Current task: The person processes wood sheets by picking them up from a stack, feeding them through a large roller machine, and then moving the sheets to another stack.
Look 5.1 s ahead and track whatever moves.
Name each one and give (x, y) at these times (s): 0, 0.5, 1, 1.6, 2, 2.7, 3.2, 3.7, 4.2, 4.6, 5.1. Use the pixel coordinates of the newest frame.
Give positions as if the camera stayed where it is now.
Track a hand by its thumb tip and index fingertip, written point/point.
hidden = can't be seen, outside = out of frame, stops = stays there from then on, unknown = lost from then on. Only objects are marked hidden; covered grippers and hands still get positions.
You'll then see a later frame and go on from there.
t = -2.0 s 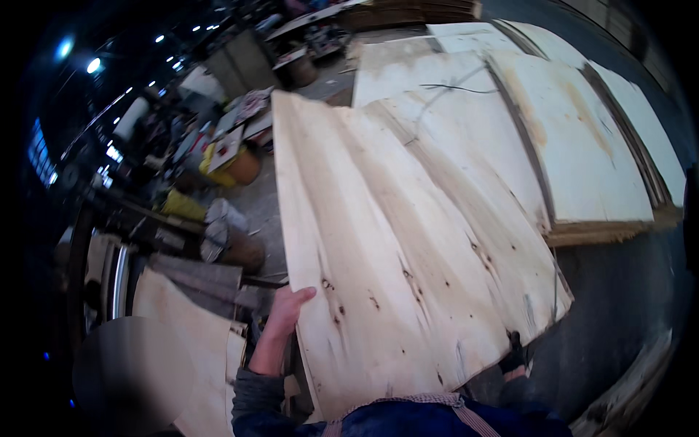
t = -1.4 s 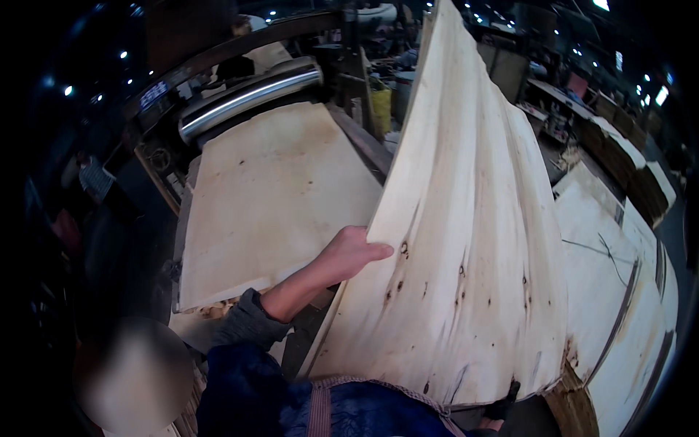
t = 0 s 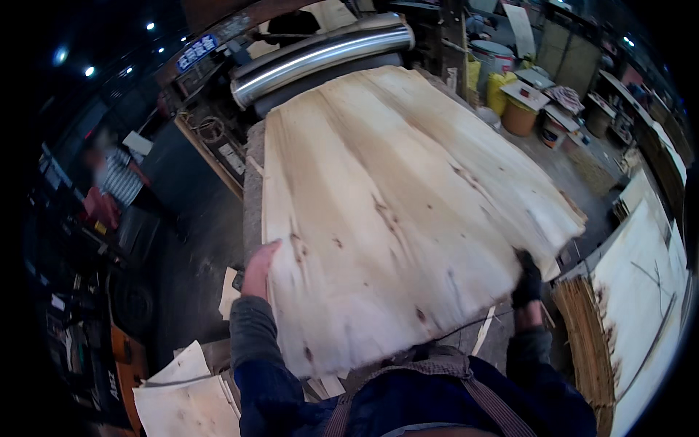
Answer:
veneer sheet with tan bands and knots: (393, 202) (402, 203) (457, 196) (443, 168) (346, 175) (291, 151) (258, 129) (246, 137) (316, 140) (317, 124) (325, 125)
thin dark cord: (470, 324) (507, 318) (495, 323) hidden hidden hidden hidden hidden hidden hidden hidden
left hand: (280, 243)/(284, 246) (298, 268)/(290, 253) (416, 283)/(413, 263) (433, 292)/(425, 269) (281, 319)/(270, 310) (257, 315)/(254, 301) (220, 300)/(215, 279) (235, 306)/(233, 293) (258, 314)/(252, 308) (283, 324)/(263, 312) (295, 325)/(270, 314)
right hand: (522, 255)/(517, 249) (506, 283)/(506, 278) (551, 289)/(548, 281) (585, 331)/(580, 328) (436, 298)/(426, 302) (443, 291)/(435, 299) (454, 276)/(438, 295) (444, 262)/(446, 282) (424, 236)/(420, 242) (410, 226)/(408, 232) (389, 193)/(392, 199)

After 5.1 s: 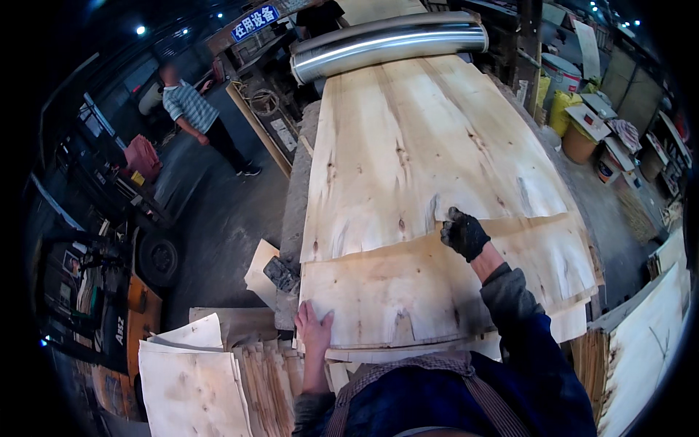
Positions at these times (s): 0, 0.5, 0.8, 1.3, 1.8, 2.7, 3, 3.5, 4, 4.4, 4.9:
veneer sheet with tan bands and knots: (415, 144) (394, 98) (394, 98) (394, 98) hidden hidden hidden hidden hidden hidden hidden
veneer sheet with notched edge: (421, 290) (421, 290) (421, 211) (388, 214) (416, 156) (364, 92) (364, 92) hidden hidden hidden hidden
finely speckled veneer sheet: hidden hidden hidden hidden (419, 296) (411, 228) (403, 225) (417, 175) (406, 118) (406, 118) hidden
veneer sheet with reddish specks: hidden hidden hidden hidden hidden hidden hidden (414, 307) (414, 307) (410, 218) (403, 207)
left hand: (331, 317)/(308, 302) (325, 312)/(301, 300) (313, 300)/(307, 292) (284, 285)/(278, 262) (317, 310)/(301, 295) (307, 302)/(308, 276) (296, 301)/(295, 277) (284, 277)/(279, 265) (310, 313)/(306, 297) (294, 295)/(293, 268) (278, 271)/(277, 256)
right hand: (453, 209)/(455, 216) (429, 210)/(427, 208) (451, 306)/(440, 297) (483, 322)/(474, 335) (458, 226)/(460, 235) (446, 336)/(430, 343) (469, 331)/(456, 339) (463, 253)/(466, 263) (417, 222)/(415, 223) (432, 333)/(419, 335) (468, 288)/(464, 291)

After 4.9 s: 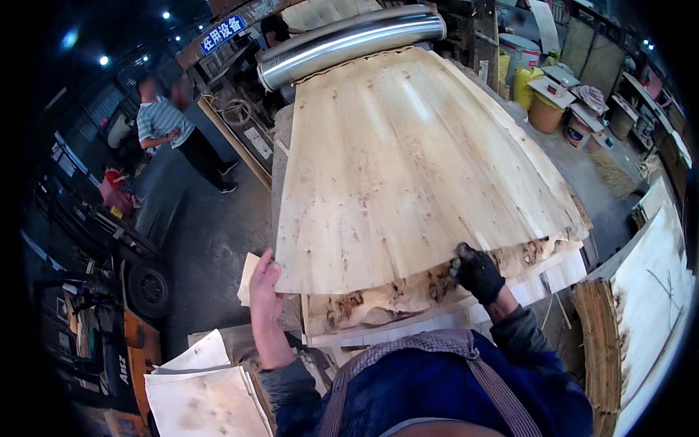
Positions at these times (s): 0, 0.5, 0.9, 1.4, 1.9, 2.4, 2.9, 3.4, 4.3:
veneer sheet with reddish specks: (399, 169) (403, 107) (348, 83) (348, 83) hidden hidden hidden hidden hidden
veneer sheet with three dark scars: (404, 297) (404, 297) (412, 202) (391, 186) (394, 131) (377, 98) (377, 98) hidden hidden
veneer sheet with four dark scars: hidden hidden hidden (387, 312) (387, 312) (421, 207) (393, 203) (415, 169) (368, 75)
pale veneer sheet with faint grain: hidden hidden hidden hidden hidden hidden hidden (423, 293) (408, 193)
left hand: (277, 266)/(273, 252) (324, 297)/(306, 284) (307, 295)/(304, 272) (280, 282)/(271, 253) (326, 309)/(305, 295) (312, 302)/(306, 291) (289, 290)/(286, 265) (324, 302)/(315, 297) (300, 294)/(295, 275)
right hand: (464, 248)/(461, 252) (419, 163)/(418, 163) (432, 268)/(420, 264) (480, 277)/(474, 292) (430, 185)/(425, 189) (429, 251)/(419, 250) (473, 286)/(459, 295) (454, 239)/(446, 242) (432, 294)/(418, 296)

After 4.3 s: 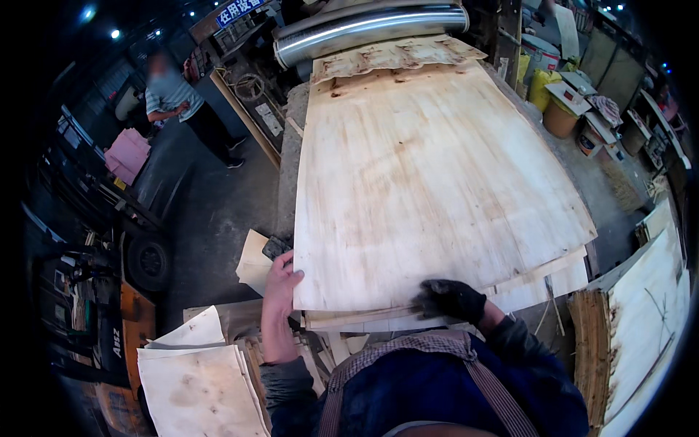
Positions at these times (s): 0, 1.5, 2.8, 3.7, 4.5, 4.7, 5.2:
pale veneer sheet with faint grain: (426, 180) (394, 69) hidden hidden hidden hidden hidden
rust-stained veneer sheet: hidden (440, 190) (427, 94) (385, 50) hidden hidden hidden
cream veneer sheet with small knots: hidden hidden (436, 233) (422, 186) (423, 82) stops
white veneer sheet with bark streak: hidden hidden hidden hidden (439, 223) (440, 214) (425, 202)
left hand: (303, 274)/(300, 253) (308, 281)/(305, 261) (324, 287)/(310, 276) (287, 266)/(273, 234) (313, 294)/(308, 283) (300, 287)/(294, 268) (275, 275)/(266, 247)
right hand: (437, 285)/(422, 286) (438, 271)/(427, 267) (427, 180)/(425, 180) (473, 294)/(464, 297) (423, 230)/(414, 225) (440, 296)/(425, 292) (482, 313)/(477, 319)

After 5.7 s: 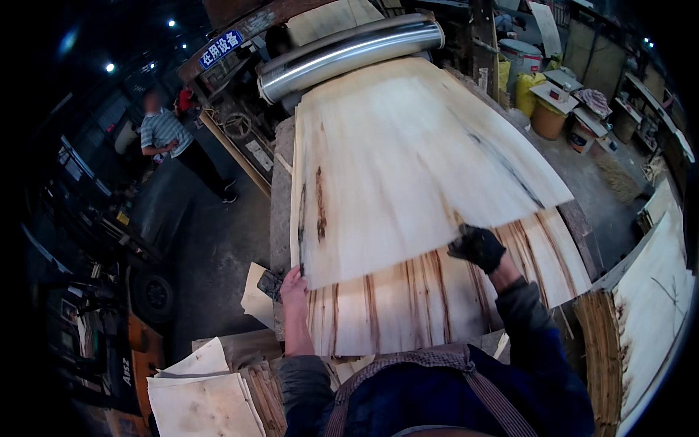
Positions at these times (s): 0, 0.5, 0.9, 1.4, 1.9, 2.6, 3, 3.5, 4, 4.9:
white veneer sheet with bark streak: (404, 164) (331, 97) (331, 97) (331, 97) hidden hidden hidden hidden hidden hidden
veneer sheet with thin brown stripes: (426, 300) (426, 300) (412, 229) (401, 214) (393, 157) (361, 105) (361, 105) hidden hidden hidden
veneer sheet with broad reddish stripes: hidden hidden hidden hidden (429, 286) (408, 221) (400, 201) (406, 205) (405, 166) (367, 100)
left hand: (305, 280)/(299, 269) (318, 306)/(297, 297) (299, 302)/(296, 290) (294, 315)/(294, 300) (309, 300)/(296, 293) (328, 312)/(319, 298) (308, 300)/(300, 285) (309, 324)/(303, 309) (305, 289)/(297, 282) (322, 311)/(309, 303)
right hand: (465, 225)/(461, 231) (420, 230)/(415, 228) (440, 326)/(425, 326) (473, 338)/(471, 341) (448, 213)/(449, 217) (439, 295)/(427, 290) (476, 329)/(468, 332) (488, 331)/(482, 342) (465, 242)/(464, 246) (511, 223)/(510, 212)

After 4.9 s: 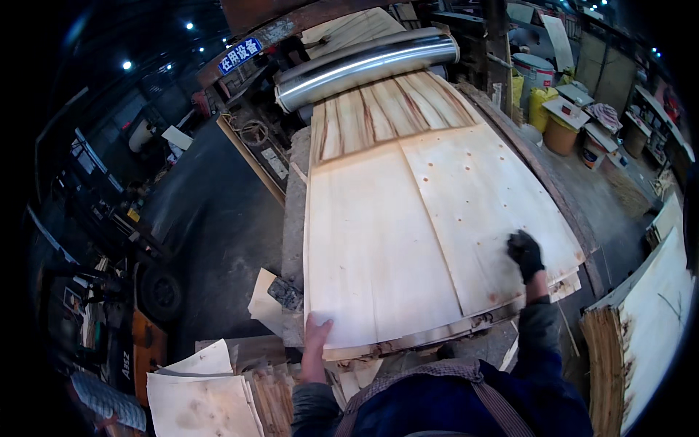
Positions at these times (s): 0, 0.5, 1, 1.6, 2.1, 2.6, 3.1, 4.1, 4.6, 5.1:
narrow veneer sheet with orange knots: (491, 208) (491, 208) (493, 171) (462, 144) (431, 117) (403, 83) hidden hidden hidden hidden
long dark wooden stick: (541, 169) (541, 169) (544, 150) (543, 158) (546, 158) (540, 166) (538, 122) (406, 73) (413, 37) (410, 13)
left hand: (331, 320)/(318, 311) (322, 323)/(308, 317) (460, 277)/(445, 264) (408, 226)/(402, 215) (385, 192)/(377, 185) (368, 282)/(359, 269) (371, 281)/(360, 269) (371, 289)/(361, 278) (372, 292)/(361, 281) unknown
right hand: (521, 240)/(520, 230) (583, 269)/(593, 260) (583, 280)/(596, 267) (583, 285)/(597, 264) (595, 280)/(604, 259) (583, 284)/(576, 286) (580, 314)/(573, 301) (434, 155)/(426, 155) (427, 66)/(422, 72) (421, 40)/(418, 48)

